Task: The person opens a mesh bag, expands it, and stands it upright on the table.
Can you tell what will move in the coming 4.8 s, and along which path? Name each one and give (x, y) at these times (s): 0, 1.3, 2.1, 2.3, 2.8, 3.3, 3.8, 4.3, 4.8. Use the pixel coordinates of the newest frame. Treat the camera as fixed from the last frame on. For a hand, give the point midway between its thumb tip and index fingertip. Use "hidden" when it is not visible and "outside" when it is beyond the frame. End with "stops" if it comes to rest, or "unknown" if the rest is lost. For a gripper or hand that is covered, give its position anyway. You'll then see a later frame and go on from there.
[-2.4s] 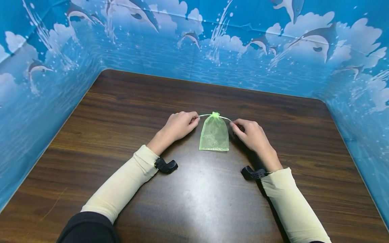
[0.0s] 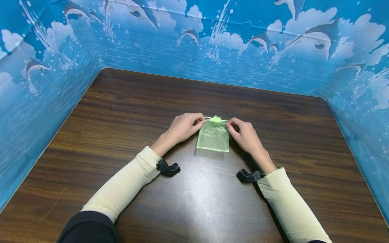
green mesh drawstring bag: (214, 135) (216, 142) (216, 143) (216, 143) (215, 141) (216, 140) (213, 142) stops

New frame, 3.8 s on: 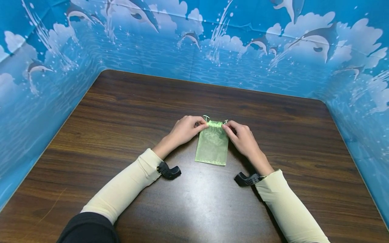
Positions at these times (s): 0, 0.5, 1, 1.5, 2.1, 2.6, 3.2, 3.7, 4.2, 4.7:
right hand: (218, 127) (218, 129) (219, 127) (220, 126) (222, 124) (226, 121) (224, 123) (221, 124) (224, 124) (226, 123)

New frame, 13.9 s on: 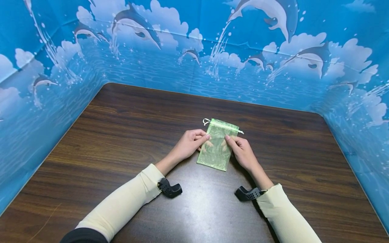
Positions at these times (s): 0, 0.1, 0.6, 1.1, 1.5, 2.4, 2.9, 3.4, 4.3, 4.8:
green mesh drawstring bag: (218, 144) (218, 144) (218, 143) (219, 143) (219, 143) (216, 152) (216, 153) (214, 155) stops

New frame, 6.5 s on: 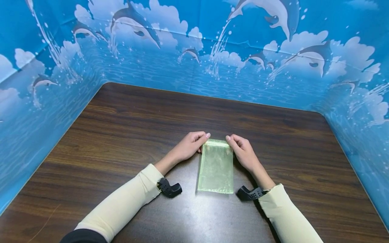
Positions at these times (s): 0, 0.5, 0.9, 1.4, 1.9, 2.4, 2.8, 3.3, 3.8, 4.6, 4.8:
green mesh drawstring bag: (216, 165) (218, 164) (220, 162) (218, 153) (217, 152) (217, 151) (217, 150) (220, 148) (217, 146) (218, 139) (218, 139)
right hand: (225, 143) (229, 141) (231, 139) (223, 133) (224, 130) (225, 132) (222, 133) (227, 129) (224, 134) stops

